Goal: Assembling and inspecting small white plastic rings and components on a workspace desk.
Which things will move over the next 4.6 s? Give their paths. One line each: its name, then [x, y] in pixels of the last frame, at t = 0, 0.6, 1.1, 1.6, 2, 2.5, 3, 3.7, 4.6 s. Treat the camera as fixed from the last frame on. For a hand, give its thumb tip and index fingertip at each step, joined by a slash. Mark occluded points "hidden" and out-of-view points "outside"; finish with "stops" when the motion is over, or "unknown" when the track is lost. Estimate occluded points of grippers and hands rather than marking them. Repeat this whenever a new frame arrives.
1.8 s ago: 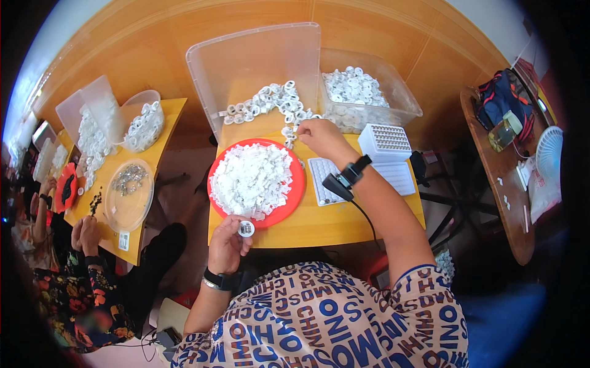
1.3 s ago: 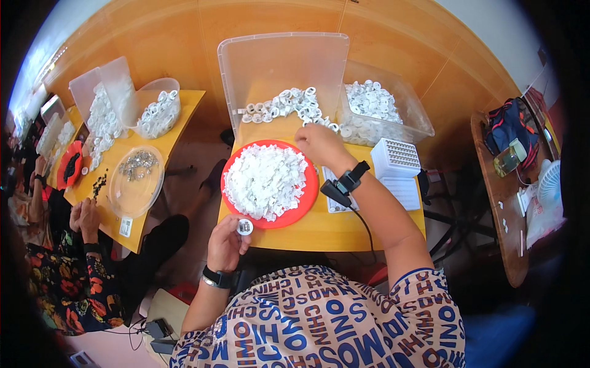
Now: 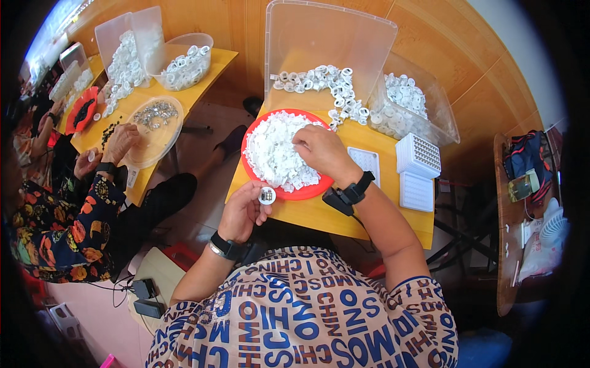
white round plastic housing: hidden [267, 197] [267, 193] [288, 189] [287, 192] [286, 195] [285, 195] [284, 194] [288, 207]
small white plastic cover: hidden hidden [301, 135] [290, 173] [288, 180] [286, 185] [288, 184] [288, 182] [286, 197]
right hand: [301, 145]/[298, 143] [299, 146]/[298, 147] [306, 144]/[302, 139] [295, 173]/[292, 168] [297, 180]/[294, 176] [294, 184]/[290, 180] [295, 182]/[292, 180] [295, 180]/[292, 175] [294, 197]/[290, 193]

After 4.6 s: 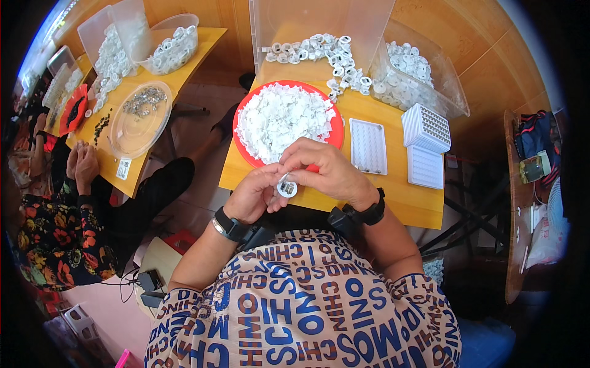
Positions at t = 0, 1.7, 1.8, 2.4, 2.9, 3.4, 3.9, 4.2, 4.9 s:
white round plastic housing: [287, 188] [276, 166] [275, 166] [275, 168] [274, 166] [274, 165] [272, 160] [276, 162] [276, 164]
left hand: [277, 170]/[291, 178] [264, 166]/[276, 158] [265, 166]/[277, 158] [267, 169]/[280, 158] [268, 170]/[279, 153] [268, 170]/[281, 154] [267, 162]/[276, 153] [267, 165]/[276, 155] [268, 166]/[274, 159]
right hand: [292, 177]/[287, 172] [286, 160]/[284, 159] [286, 161]/[284, 159] [286, 163]/[285, 163] [285, 167]/[283, 163] [284, 164]/[281, 160] [280, 164]/[277, 161] [274, 167]/[281, 156] [275, 169]/[285, 167]

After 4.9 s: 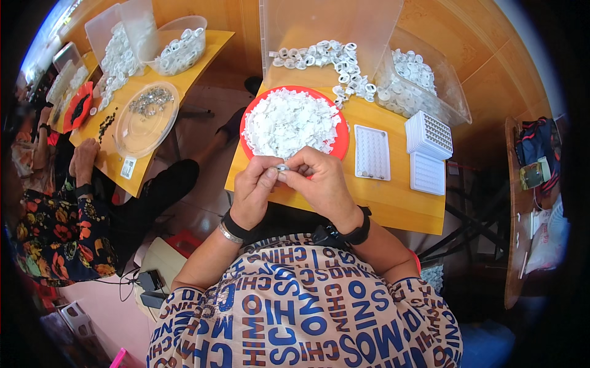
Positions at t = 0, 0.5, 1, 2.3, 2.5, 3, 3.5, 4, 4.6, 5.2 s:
right hand: [282, 173]/[291, 170] [284, 175]/[289, 173] [284, 175]/[291, 174] [288, 172]/[287, 166] [288, 172]/[288, 167] [286, 178]/[292, 172] [288, 174]/[291, 169] [287, 176]/[289, 165] [297, 171]/[301, 165] [384, 89]/[384, 87]

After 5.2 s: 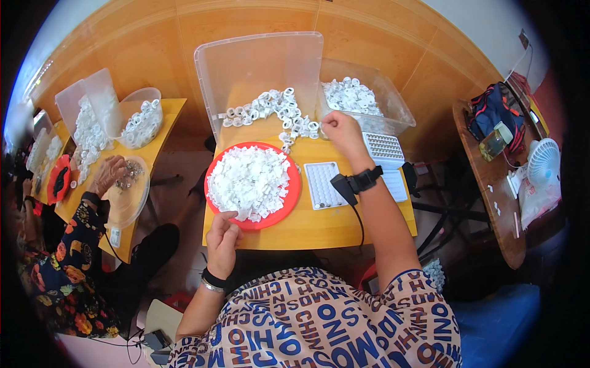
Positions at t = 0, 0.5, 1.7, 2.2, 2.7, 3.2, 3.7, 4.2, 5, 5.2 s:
white round plastic housing: hidden [303, 137] [248, 217] [251, 221] [250, 218] [242, 218] [242, 219] [244, 218] [247, 221] [249, 222]
left hand: [234, 227]/[236, 216] [232, 228]/[237, 218] [233, 213]/[245, 204] [236, 214]/[249, 211] [238, 215]/[251, 209] [231, 217]/[241, 213] [230, 217]/[239, 213] [233, 215]/[243, 213] [237, 217]/[245, 216] [240, 218]/[246, 217]
right hand: [324, 124]/[324, 122] [308, 137]/[308, 135] [251, 227]/[250, 209] [248, 230]/[249, 211] [242, 226]/[256, 209] [331, 169]/[332, 165] [334, 165]/[337, 164] [339, 151]/[341, 152] [258, 220]/[259, 217] [258, 220]/[258, 218]

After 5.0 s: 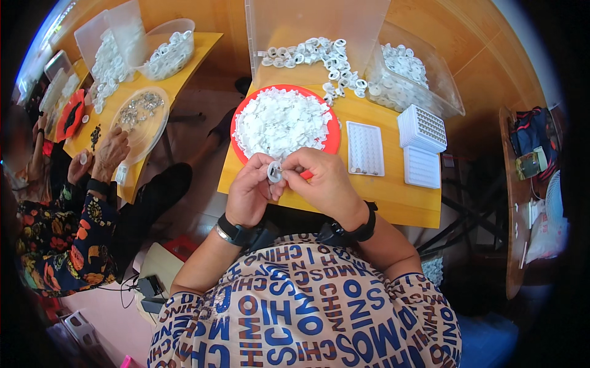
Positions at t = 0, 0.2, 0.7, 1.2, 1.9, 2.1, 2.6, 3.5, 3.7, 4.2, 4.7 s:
small silver button battery: hidden hidden hidden hidden hidden hidden hidden [364, 157] [350, 154] [283, 176] hidden
left hand: [264, 165]/[273, 166] [267, 167]/[274, 167] [270, 169]/[276, 171] [258, 163]/[266, 164] [257, 162]/[266, 164] [258, 163]/[266, 165] [260, 166]/[268, 166] [263, 167]/[271, 167] [262, 168]/[272, 169] [264, 171]/[273, 171] [269, 176]/[275, 177]
right hand: [289, 173]/[291, 170] [288, 173]/[289, 170] [286, 173]/[289, 169] [321, 163]/[322, 161] [377, 167]/[376, 167] [377, 165]/[375, 162] [365, 155]/[366, 151] [369, 157]/[369, 155] [355, 156]/[355, 152] [290, 177]/[293, 174] [290, 182]/[288, 179]

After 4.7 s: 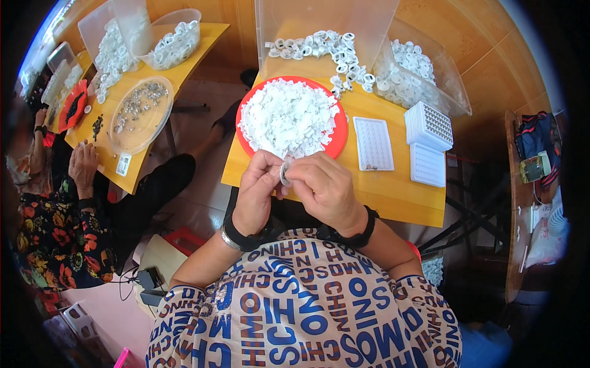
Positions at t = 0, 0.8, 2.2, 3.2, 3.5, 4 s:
right hand: [297, 175]/[295, 172] [292, 170]/[299, 160] [287, 171]/[290, 162] [287, 169]/[288, 163] stops

